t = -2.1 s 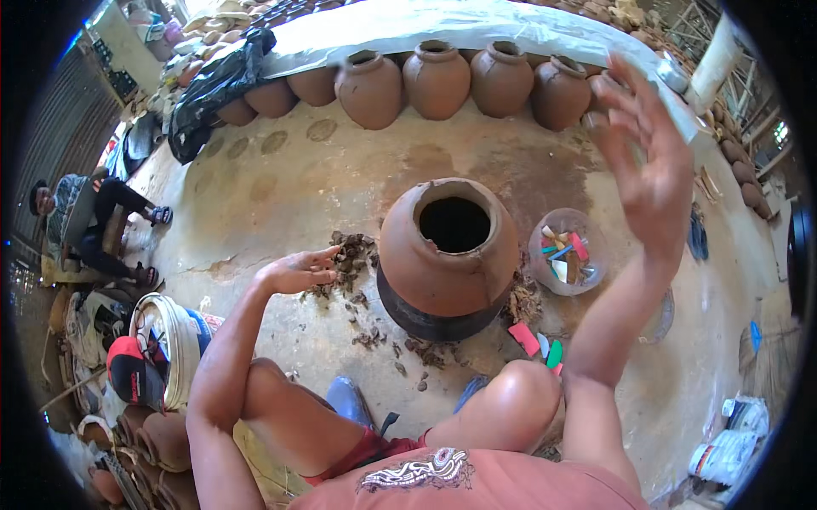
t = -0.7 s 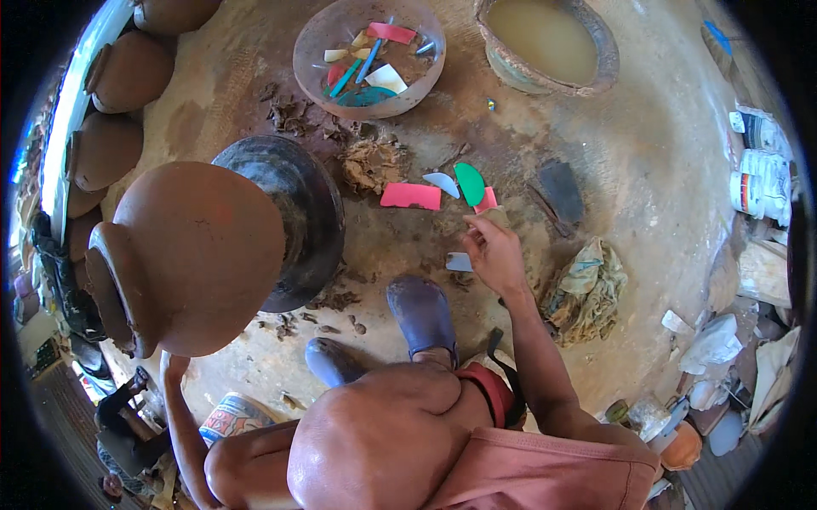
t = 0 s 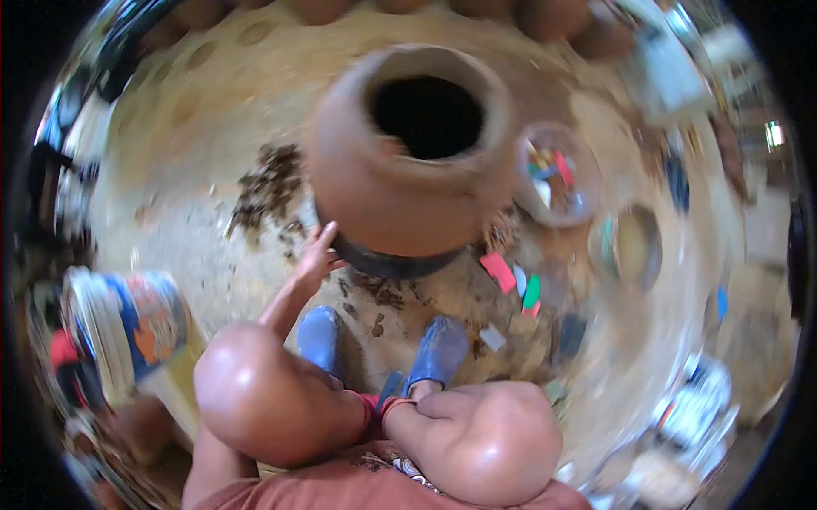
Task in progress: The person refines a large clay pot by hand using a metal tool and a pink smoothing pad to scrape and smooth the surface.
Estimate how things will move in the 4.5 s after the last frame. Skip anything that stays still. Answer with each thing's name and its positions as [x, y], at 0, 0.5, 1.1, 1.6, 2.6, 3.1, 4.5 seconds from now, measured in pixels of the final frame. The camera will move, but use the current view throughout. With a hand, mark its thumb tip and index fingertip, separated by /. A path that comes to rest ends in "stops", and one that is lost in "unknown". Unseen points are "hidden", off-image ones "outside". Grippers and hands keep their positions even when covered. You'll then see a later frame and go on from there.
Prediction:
large brown clay pot: [411, 159] [432, 158] [435, 157] [428, 158] [461, 153] [449, 158] [462, 150]
black pottery turntable: [393, 259] [392, 209] [381, 204] [374, 211] [379, 204] [362, 207] [378, 210]
dark metal scraper: [568, 339] [502, 303] [419, 231] [418, 229] [417, 232] [367, 249] [420, 225]
left hand: [334, 224]/[332, 222] [372, 238]/[363, 231] [363, 239]/[358, 230] [341, 213]/[316, 206] [337, 186]/[324, 181] [339, 243]/[347, 220] [354, 221]/[322, 206]
right hand: [495, 408]/[513, 395] [497, 348]/[507, 326] [412, 268]/[412, 247] [408, 258]/[410, 244] [412, 259]/[409, 243] [381, 280]/[380, 261] [421, 268]/[417, 246]

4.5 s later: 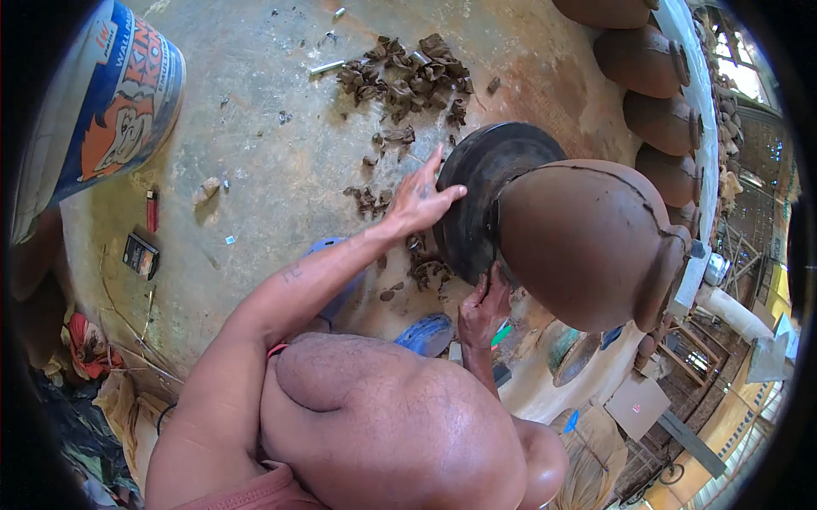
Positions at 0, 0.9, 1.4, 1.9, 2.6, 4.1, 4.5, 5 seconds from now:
large brown clay pot: [590, 244] [584, 240] [583, 239] [580, 235] [537, 200] [535, 208] [530, 206] [535, 211]
black pottery turntable: [488, 204] [483, 199] [487, 195] [482, 194] [431, 220] hidden hidden hidden
dark metal scraper: [495, 240] [487, 244] [452, 218] [457, 312] [640, 326] [664, 270] [663, 270] [659, 280]
left hand: [461, 193]/[432, 143] [474, 157]/[459, 109] [440, 195]/[450, 196] [432, 176]/[429, 152] [479, 116]/[475, 102] [422, 154]/[419, 152] [416, 139]/[407, 122] [407, 166]/[401, 168]
right hand: [482, 279]/[495, 263] [485, 282]/[497, 262] [445, 269]/[456, 244] [450, 316]/[460, 299] [633, 343]/[650, 328] [662, 289]/[670, 270] [664, 287]/[677, 267] [661, 297]/[670, 279]

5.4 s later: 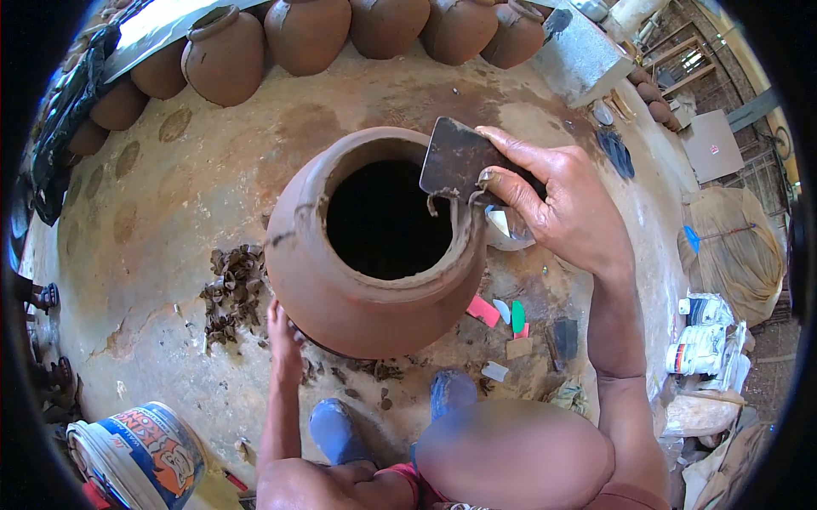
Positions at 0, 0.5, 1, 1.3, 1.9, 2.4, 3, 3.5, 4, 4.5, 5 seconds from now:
dark metal scraper: [462, 162] [465, 166] [483, 172] [486, 179] [473, 169] [480, 181] [479, 168] [476, 172] [492, 182] [497, 182] [476, 189]
left hand: [284, 305]/[286, 299] [347, 347]/[348, 344] [277, 293]/[280, 287] [344, 349]/[354, 348] [363, 355]/[368, 357] [327, 342]/[334, 343] [292, 312]/[292, 305] [302, 331]/[309, 324] [312, 336]/[323, 333] [388, 361]/[403, 373] [300, 320]/[297, 316]
right hand: [490, 179]/[483, 135] [487, 183]/[485, 137] [504, 188]/[499, 139] [514, 192]/[508, 146] [495, 186]/[494, 144] [508, 196]/[502, 149] [503, 186]/[505, 146] [498, 190]/[499, 147] [513, 200]/[515, 154] [520, 197]/[516, 152] [504, 204]/[501, 156]

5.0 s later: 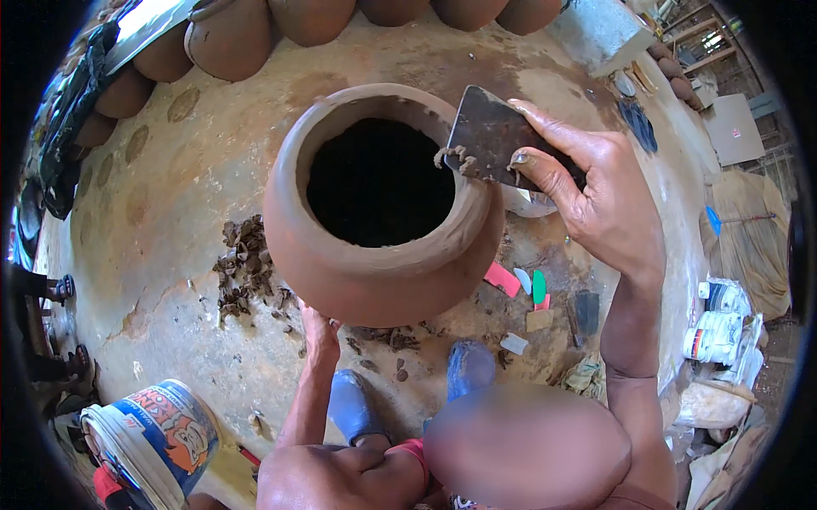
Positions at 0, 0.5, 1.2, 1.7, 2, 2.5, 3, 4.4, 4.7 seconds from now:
large brown clay pot: [384, 207] [385, 211] [404, 206] [398, 209] [398, 209] [398, 209] [398, 209] [387, 208] [387, 204]
black pottery turntable: hidden hidden [353, 309] [457, 251] stops
dark metal scraper: [493, 139] [493, 159] [559, 334] [563, 372] [561, 352] [569, 354] stops
pink square smoothing pad: [543, 302] [543, 302] [543, 302] [543, 302] [543, 302] [543, 302] [546, 300] [464, 312] [441, 285]
left hand: [316, 289]/[313, 285] [314, 284]/[312, 277] [325, 285]/[310, 278] [314, 295]/[311, 287] [307, 300]/[297, 292] [316, 300]/[301, 291] [325, 301]/[307, 287] [425, 313]/[301, 256] [430, 316]/[316, 280]
right hand: [524, 158]/[520, 109] [527, 181]/[529, 120] [562, 344]/[569, 337] [561, 381]/[568, 378] [564, 352]/[574, 345] [546, 311]/[550, 304] [540, 299]/[546, 299] [461, 333]/[444, 314] [451, 311]/[428, 286]

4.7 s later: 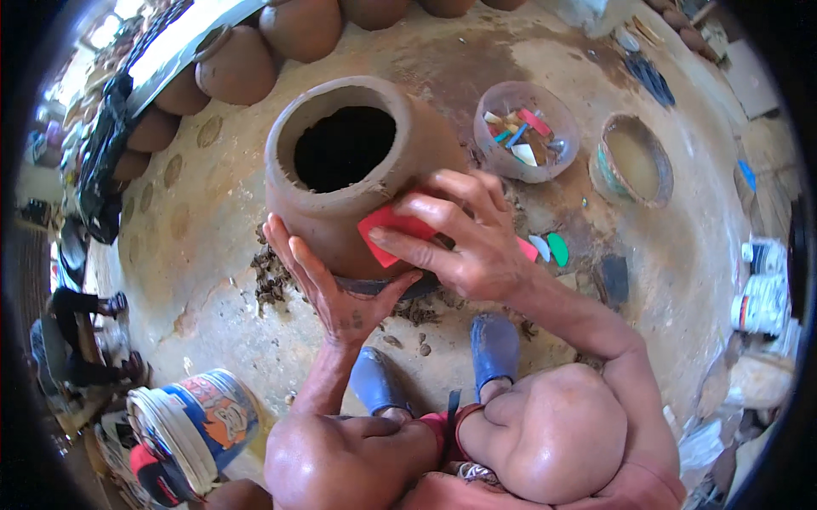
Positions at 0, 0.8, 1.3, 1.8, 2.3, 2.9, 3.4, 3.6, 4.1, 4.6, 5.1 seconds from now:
large brown clay pot: [364, 178] [361, 179] [321, 190] [323, 189] [332, 187] [337, 185] [347, 184] [351, 179] [351, 175] [364, 179] [365, 175]
black pottery turntable: [396, 286] [396, 286] [396, 286] [396, 286] [396, 286] [396, 286] [396, 286] [396, 286] [396, 286] [431, 259] [375, 289]
pink square smoothing pad: [396, 233] [490, 228] [413, 237] [430, 250] [531, 192] [422, 236] [469, 227] [445, 190] [437, 181] [551, 141] [329, 259]
left hand: [416, 275]/[290, 236] [345, 283]/[205, 207] [252, 253]/[215, 203] [253, 256]/[221, 204] [269, 251]/[229, 204] [274, 253]/[242, 204] [325, 255]/[269, 196] [340, 247]/[277, 177] [352, 245]/[282, 173] [351, 280]/[272, 206] [312, 267]/[243, 183]
right hand: [424, 263]/[389, 237] [478, 246]/[476, 232] [408, 250]/[415, 237] [431, 255]/[427, 246] [519, 196]/[517, 186] [423, 235]/[426, 234] [462, 226]/[453, 213] [442, 186]/[431, 170] [440, 172]/[428, 154] [548, 145]/[549, 125] [418, 244]/[378, 226]

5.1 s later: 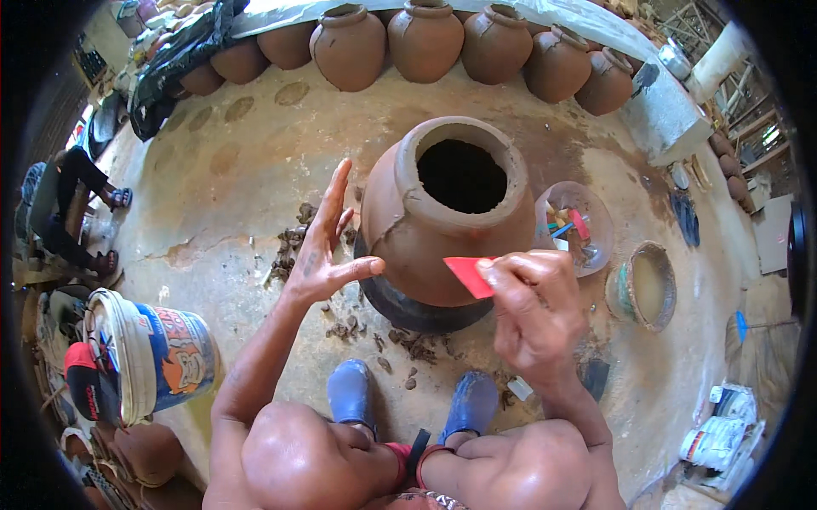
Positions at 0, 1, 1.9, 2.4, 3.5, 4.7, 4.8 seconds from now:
large brown clay pot: [447, 212] [449, 212] [447, 212] [439, 213] [411, 211] stops
black pottery turntable: [415, 312] hidden [557, 294] stops
pink square smoothing pad: [471, 274] [481, 307] [475, 277] [448, 325] [440, 275] [334, 319] [335, 325]
left hand: [385, 270]/[340, 162] [481, 292]/[394, 214] [482, 300]/[407, 231] [453, 323]/[418, 283] [316, 250]/[283, 177] [315, 328]/[320, 318] [318, 336]/[322, 326]
right hand: [494, 289]/[484, 263] [491, 333]/[478, 302] [483, 311]/[470, 272] [464, 345]/[453, 325] [441, 283]/[448, 274] [359, 347]/[359, 331] [364, 350]/[365, 336]

